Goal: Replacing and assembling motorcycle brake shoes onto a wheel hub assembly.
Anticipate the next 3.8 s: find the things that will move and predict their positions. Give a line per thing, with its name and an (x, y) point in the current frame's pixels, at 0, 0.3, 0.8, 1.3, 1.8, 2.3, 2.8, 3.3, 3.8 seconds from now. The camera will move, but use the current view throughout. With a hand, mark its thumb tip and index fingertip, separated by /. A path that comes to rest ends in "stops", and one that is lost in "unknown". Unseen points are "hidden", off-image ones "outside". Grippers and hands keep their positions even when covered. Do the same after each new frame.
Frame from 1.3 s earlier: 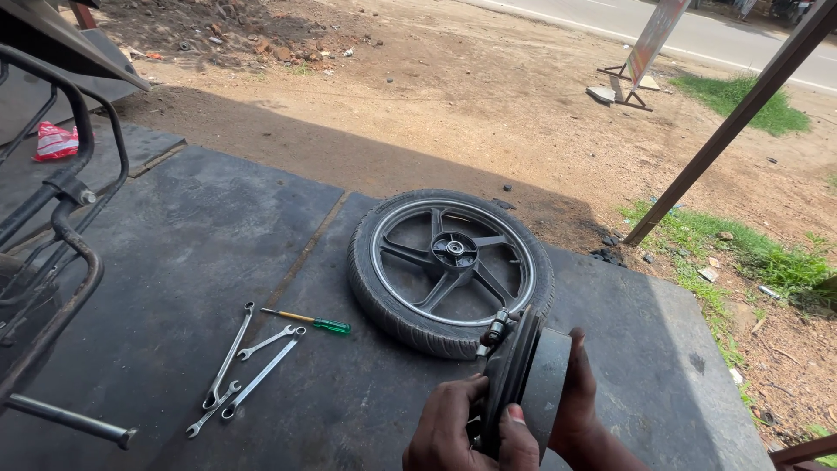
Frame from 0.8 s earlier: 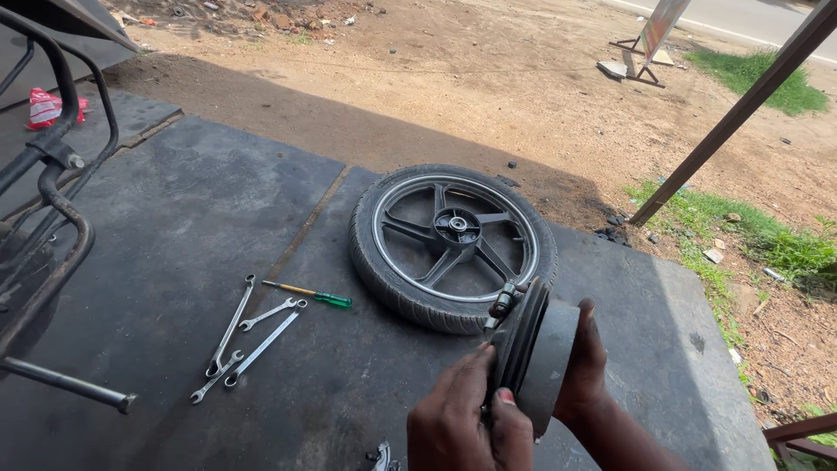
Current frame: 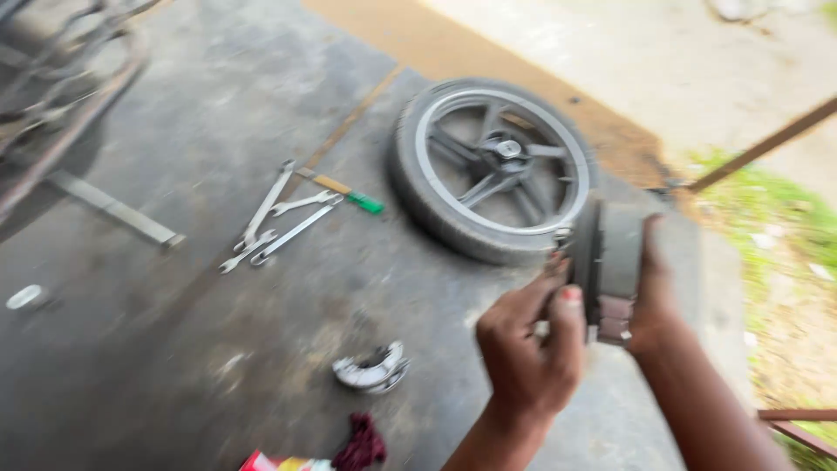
drum brake panel with brake shoes: (602, 271) (633, 281) (614, 273) (558, 258) (534, 241) (515, 230) (516, 232) (519, 236) (495, 277)
left hand: (568, 290)/(571, 275) (616, 320)/(608, 286) (606, 311)/(587, 269) (526, 257)/(528, 225) (487, 241)/(507, 247) (522, 275)/(468, 233) (515, 290)/(463, 230) (495, 296)/(456, 242) (431, 240)/(445, 254)
right hand: (663, 216)/(577, 230) (613, 233)/(568, 231) (628, 226)/(569, 234) (655, 212)/(551, 241) (622, 218)/(544, 234) (608, 259)/(568, 213) (600, 276)/(578, 211) (613, 285)/(591, 212) (571, 255)/(551, 226)

